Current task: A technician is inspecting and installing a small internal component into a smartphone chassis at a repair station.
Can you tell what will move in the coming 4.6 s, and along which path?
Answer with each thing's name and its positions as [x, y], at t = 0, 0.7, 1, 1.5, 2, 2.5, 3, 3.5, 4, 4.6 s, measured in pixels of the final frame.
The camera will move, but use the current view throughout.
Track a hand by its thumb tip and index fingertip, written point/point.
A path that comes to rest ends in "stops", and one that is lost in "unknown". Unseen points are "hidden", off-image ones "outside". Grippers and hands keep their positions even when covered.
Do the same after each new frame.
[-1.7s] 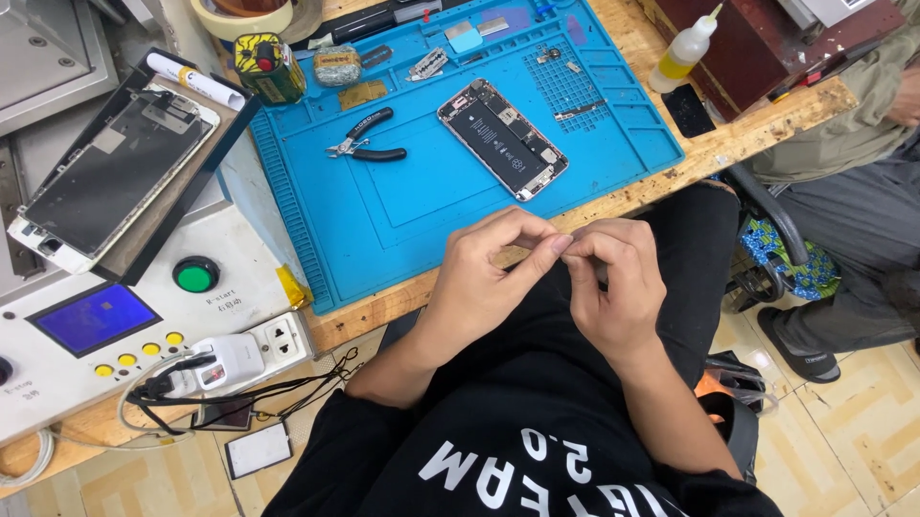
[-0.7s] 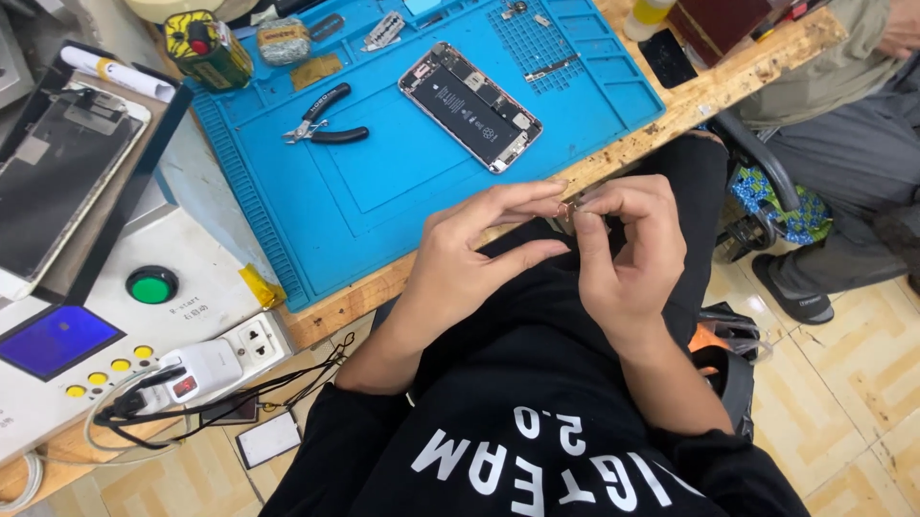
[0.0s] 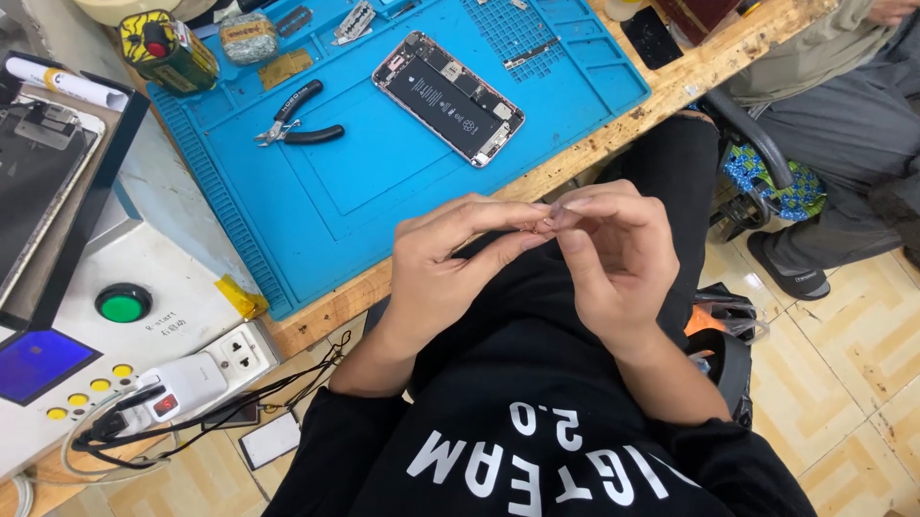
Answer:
small copper-colored phone component: [552, 221] [545, 226] [539, 230] [552, 253] [544, 274] [546, 281] [540, 271] [539, 267] [541, 269] [546, 254]
left hand: [550, 239]/[550, 209] [541, 234]/[544, 210] [539, 235]/[546, 215] [535, 250]/[542, 221] [535, 267]/[543, 256] [542, 261]/[548, 258] [539, 253]/[544, 256] [544, 254]/[547, 255] [546, 251]/[546, 255] [541, 239]/[550, 227]
right hand: [562, 221]/[570, 209] [556, 220]/[565, 214] [553, 221]/[559, 218] [561, 238]/[560, 245] [557, 256]/[558, 259] [558, 263]/[559, 265] [548, 258]/[550, 260] [549, 252]/[551, 254] [550, 251]/[554, 259] [555, 237]/[561, 241]

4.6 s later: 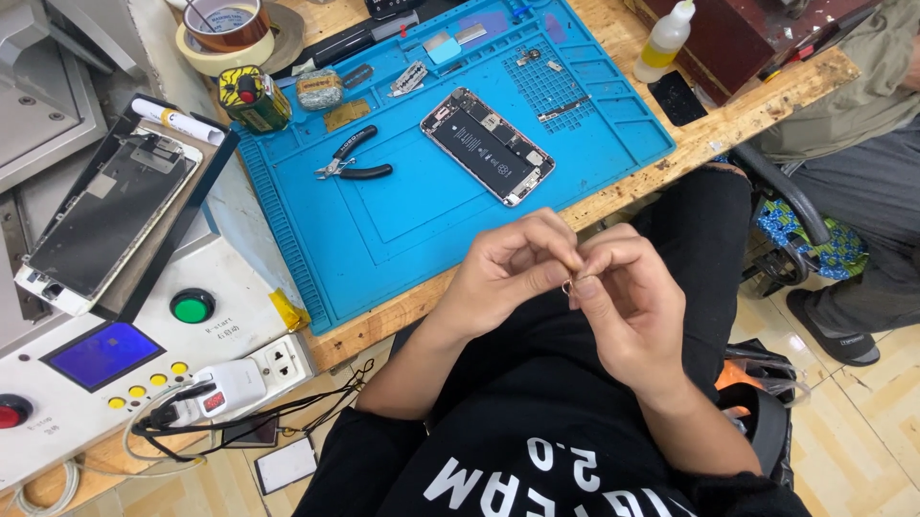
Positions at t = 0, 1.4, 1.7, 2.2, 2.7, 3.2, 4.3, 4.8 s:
small copper-colored phone component: [569, 284] [566, 268] [564, 256] [562, 254] [562, 255] [561, 254] [558, 300] [571, 310]
left hand: [565, 270]/[573, 260] [565, 280]/[564, 250] [563, 269]/[559, 237] [566, 269]/[562, 237] [567, 267]/[563, 235] [565, 265]/[559, 234] [557, 286]/[566, 270] [566, 292]/[570, 282]
right hand: [578, 270]/[583, 274] [583, 269]/[598, 258] [576, 260]/[591, 249] [575, 257]/[590, 244] [577, 254]/[587, 248] [586, 255]/[592, 247] [572, 285]/[572, 290] [579, 292]/[582, 298]

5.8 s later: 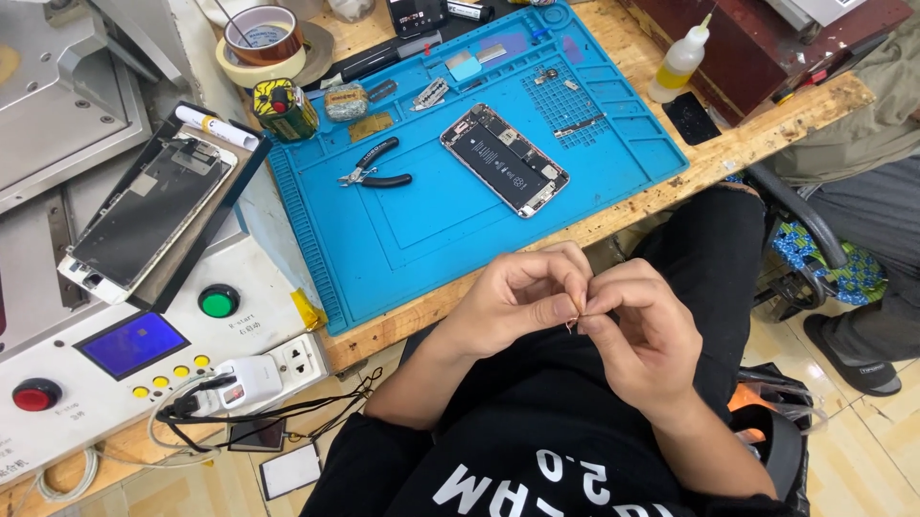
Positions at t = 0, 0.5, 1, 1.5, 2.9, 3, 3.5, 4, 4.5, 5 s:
small copper-colored phone component: [572, 323] [573, 326] [572, 322] [571, 314] [583, 285] [583, 288] [584, 296] [582, 293] [578, 288] [576, 286]
left hand: [577, 306]/[582, 305] [578, 310]/[581, 309] [578, 306]/[582, 305] [580, 299]/[580, 299] [584, 292]/[582, 270] [586, 295]/[584, 273] [591, 298]/[590, 280] [585, 292]/[589, 279] [585, 297]/[583, 269] [581, 288]/[584, 270]
right hand: [585, 310]/[589, 305] [586, 314]/[589, 314] [583, 308]/[587, 309] [581, 300]/[583, 302] [599, 282]/[610, 276] [596, 283]/[606, 278] [591, 293]/[602, 289] [589, 288]/[598, 285] [589, 283]/[596, 280] [586, 279]/[591, 273]

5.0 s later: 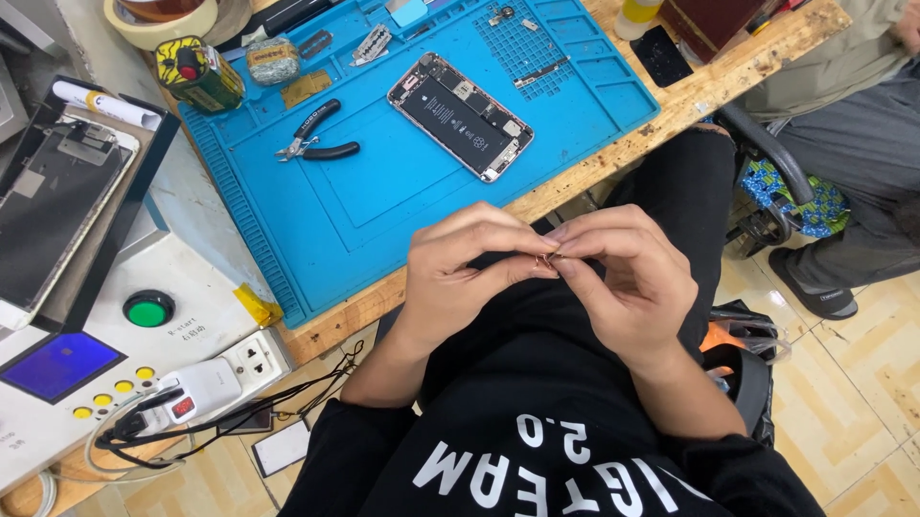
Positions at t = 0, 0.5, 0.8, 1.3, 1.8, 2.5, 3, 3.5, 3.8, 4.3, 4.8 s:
small copper-colored phone component: [546, 260] [553, 254] [552, 257] [549, 257] [548, 256] [548, 260] [551, 259] [555, 261] [557, 260] [557, 260] [563, 251]

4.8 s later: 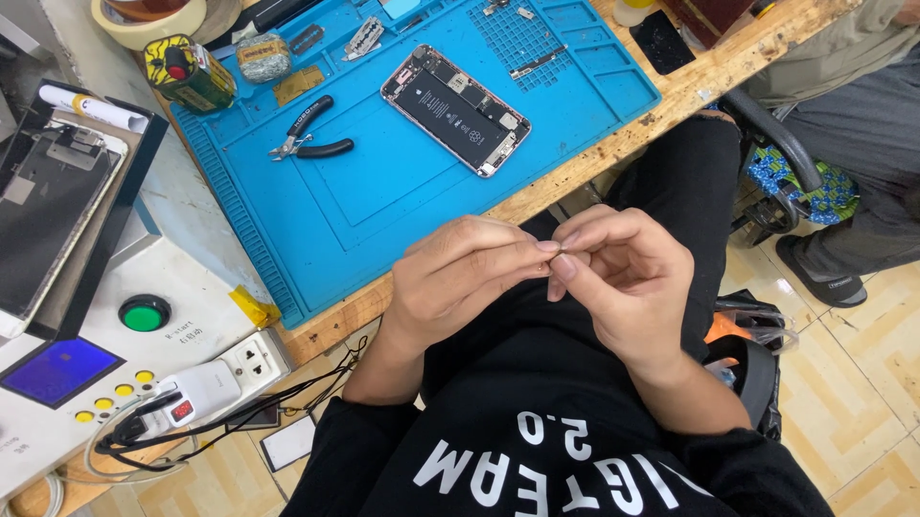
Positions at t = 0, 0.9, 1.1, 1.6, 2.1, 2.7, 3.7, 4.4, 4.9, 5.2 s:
left hand: [547, 265]/[547, 254] [551, 257]/[550, 253] [550, 258]/[550, 253] [556, 264]/[550, 228] [549, 258]/[548, 241] [544, 261]/[544, 243] [546, 263]/[547, 257] [544, 260]/[542, 238] stops

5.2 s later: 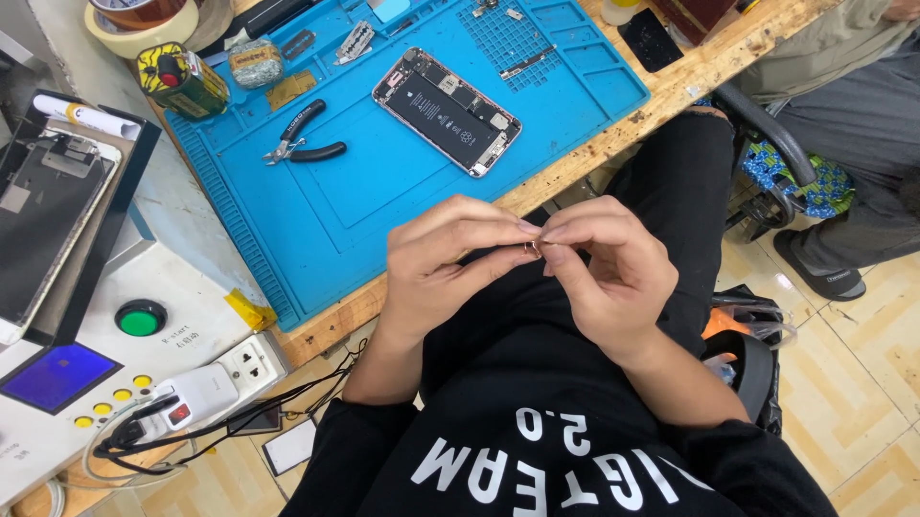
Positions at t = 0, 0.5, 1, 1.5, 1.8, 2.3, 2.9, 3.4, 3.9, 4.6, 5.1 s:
left hand: [537, 249]/[533, 234] [536, 252]/[539, 242] [534, 258]/[539, 253] [536, 254]/[535, 250] [534, 254]/[536, 252] [535, 252]/[537, 250] [535, 248]/[538, 245] [546, 246]/[544, 229] [537, 245]/[533, 225] stops
right hand: [553, 237]/[553, 231] [547, 242]/[550, 232] [552, 239]/[555, 235] [550, 241]/[555, 234] [550, 240]/[557, 237] [550, 241]/[552, 239] [549, 239]/[557, 236] [549, 233]/[559, 225] [561, 229]/[552, 223] stops

